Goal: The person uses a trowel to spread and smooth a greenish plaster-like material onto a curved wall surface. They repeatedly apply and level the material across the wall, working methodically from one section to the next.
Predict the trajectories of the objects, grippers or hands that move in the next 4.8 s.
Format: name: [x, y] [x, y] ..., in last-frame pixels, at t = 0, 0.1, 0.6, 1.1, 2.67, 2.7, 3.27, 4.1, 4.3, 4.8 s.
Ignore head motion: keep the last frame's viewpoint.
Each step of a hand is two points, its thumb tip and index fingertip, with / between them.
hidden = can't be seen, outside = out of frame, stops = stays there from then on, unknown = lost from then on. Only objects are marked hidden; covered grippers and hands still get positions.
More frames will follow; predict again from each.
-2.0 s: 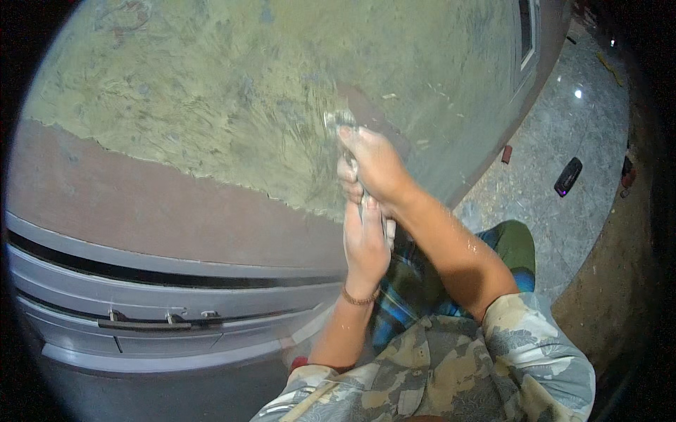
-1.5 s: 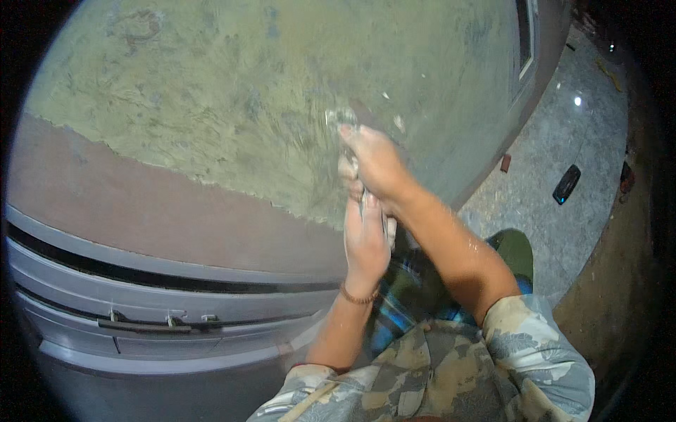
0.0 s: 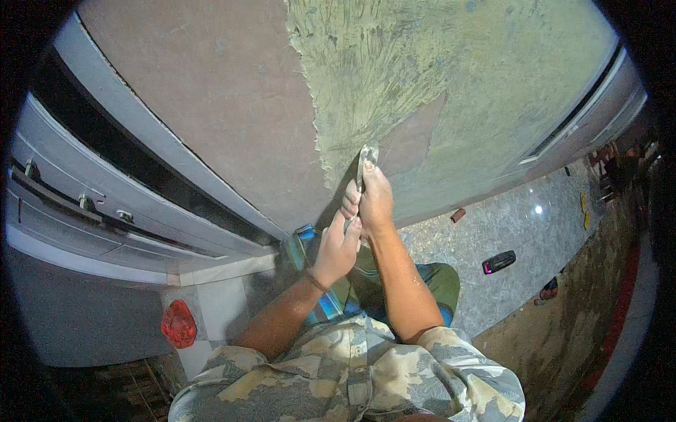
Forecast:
metal scraper trowel: [361, 184] [359, 186] [356, 180] [352, 178] [350, 178] [350, 181] [351, 177] [397, 167] [412, 218] [412, 261]
left hand: [357, 222]/[356, 208] [355, 222]/[354, 206] [349, 221]/[352, 207] [347, 215]/[350, 200] [343, 220]/[346, 207] [343, 220]/[346, 207] [346, 216]/[346, 200] [384, 204]/[375, 190] [413, 290]/[430, 272] outside
right hand: [370, 161]/[362, 176] [365, 164]/[356, 178] [364, 162]/[357, 177] [360, 161]/[350, 176] [362, 158]/[352, 172] [362, 159]/[351, 173] [365, 157]/[352, 170] [413, 144]/[398, 151] [414, 207]/[407, 211] [415, 247]/[414, 248]

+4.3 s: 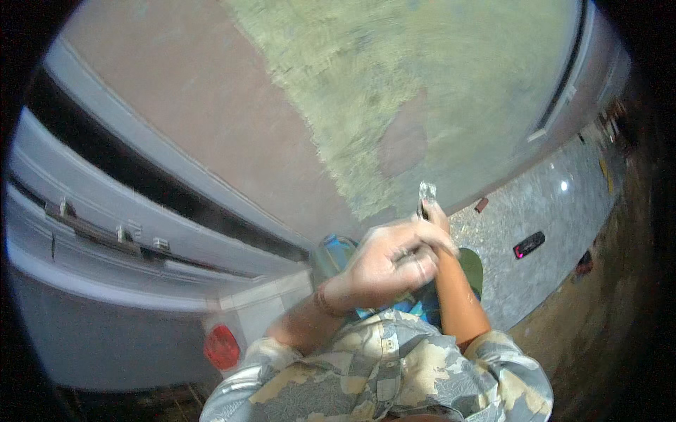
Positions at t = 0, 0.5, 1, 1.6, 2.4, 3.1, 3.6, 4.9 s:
metal scraper trowel: [425, 210] [434, 253] [494, 206] [410, 255] [414, 132] [369, 179] [357, 177] [371, 163]
left hand: [416, 267]/[432, 249] [320, 418]/outside [191, 109]/[142, 84] [199, 109]/[151, 76] [163, 112]/[127, 79] [363, 210]/[370, 211] [351, 209]/[347, 209] [357, 205]/[355, 205]
right hand: [425, 200]/[420, 205] [435, 239]/[434, 240] [491, 193]/[489, 190] [410, 232]/[408, 238] [401, 118]/[414, 130] [376, 158]/[364, 167] [367, 146]/[357, 163] [378, 137]/[368, 154]

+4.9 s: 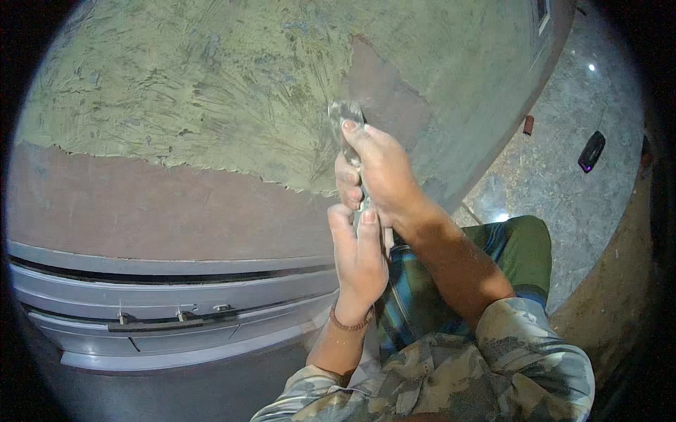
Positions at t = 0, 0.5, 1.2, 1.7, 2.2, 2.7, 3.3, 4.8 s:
metal scraper trowel: [356, 165] [353, 154] [348, 133] [352, 97] [351, 105] [348, 108] [349, 110] [361, 102]
left hand: [363, 222]/[365, 219] [365, 221]/[365, 213] [365, 191]/[366, 183] [365, 167]/[367, 174] [363, 163]/[364, 170] [359, 165]/[364, 167] [360, 156]/[363, 159] [375, 154]/[383, 156]
right hand: [345, 130]/[345, 157] [345, 121]/[344, 145] [335, 99]/[334, 125] [342, 60]/[343, 91] [342, 66]/[342, 91] [341, 72]/[341, 95] [338, 74]/[338, 98] [343, 59]/[345, 84]

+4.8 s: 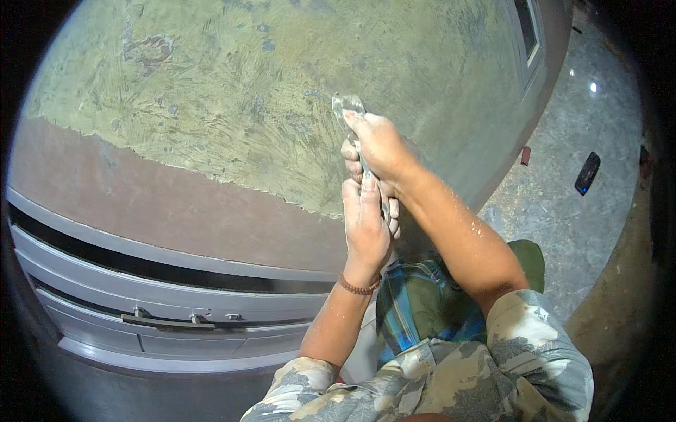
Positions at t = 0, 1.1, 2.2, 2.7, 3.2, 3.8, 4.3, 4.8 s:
metal scraper trowel: [358, 146] [337, 146] [390, 249] [401, 235] [393, 228] [395, 219] [398, 212] [400, 214]
left hand: [367, 183]/[374, 185] [361, 180]/[368, 185] [384, 273]/[396, 275] [394, 259]/[400, 268] [397, 256]/[396, 247] [397, 247]/[399, 240] [401, 245]/[402, 236] [401, 244]/[404, 237]
right hand: [346, 114]/[347, 132] [326, 119]/[331, 136] [384, 256]/[386, 258] [403, 212]/[396, 223] [391, 205]/[389, 219] [393, 199]/[391, 212] [397, 191]/[396, 206] [398, 196]/[399, 210]

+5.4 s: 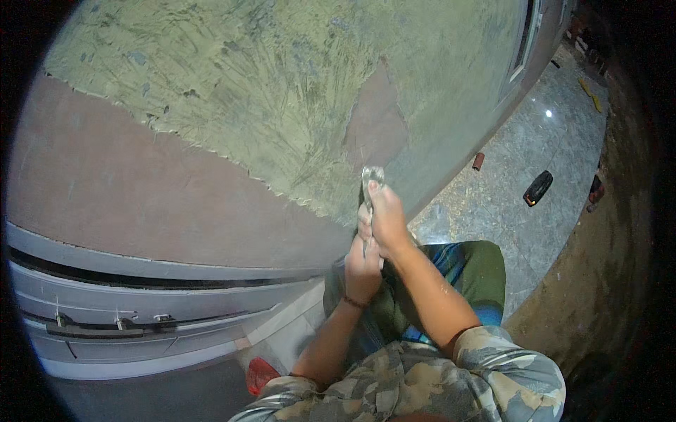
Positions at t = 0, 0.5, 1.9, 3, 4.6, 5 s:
metal scraper trowel: [370, 206] [371, 199] [378, 183] [364, 199] [373, 166] [360, 187]
left hand: [373, 242]/[373, 232] [374, 229]/[375, 215] [379, 218]/[378, 209] [368, 234]/[365, 219] [375, 219]/[372, 203] [366, 225]/[363, 208]
right hand: [373, 184]/[370, 201] [374, 173]/[371, 189] [381, 154]/[379, 173] [361, 178]/[360, 192] [374, 147]/[371, 169] [355, 165]/[354, 182]

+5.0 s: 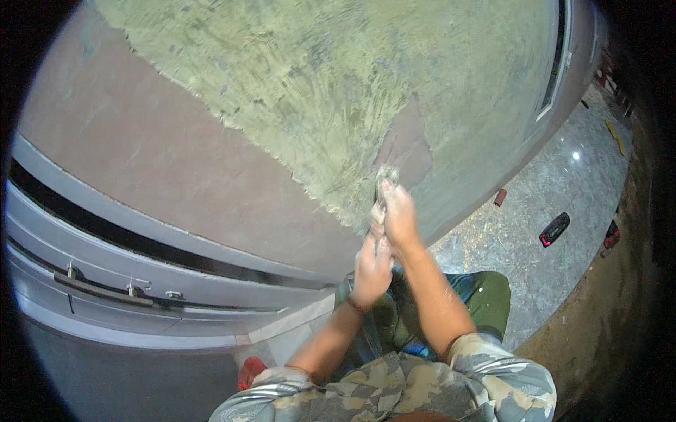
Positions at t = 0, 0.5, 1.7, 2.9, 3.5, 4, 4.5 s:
metal scraper trowel: [383, 205] [386, 199] [382, 203] [383, 192] [392, 174] [374, 205] [380, 198]
left hand: [384, 240]/[384, 225] [387, 235]/[384, 217] [387, 242]/[390, 229] [386, 230]/[386, 217] [394, 227]/[387, 215] [382, 249]/[379, 240] [388, 244]/[381, 233]
right hand: [381, 185]/[379, 200] [389, 175]/[382, 189] [384, 182]/[379, 194] [381, 166]/[376, 182] [392, 148]/[386, 167] [377, 179]/[371, 198] [381, 172]/[375, 192]

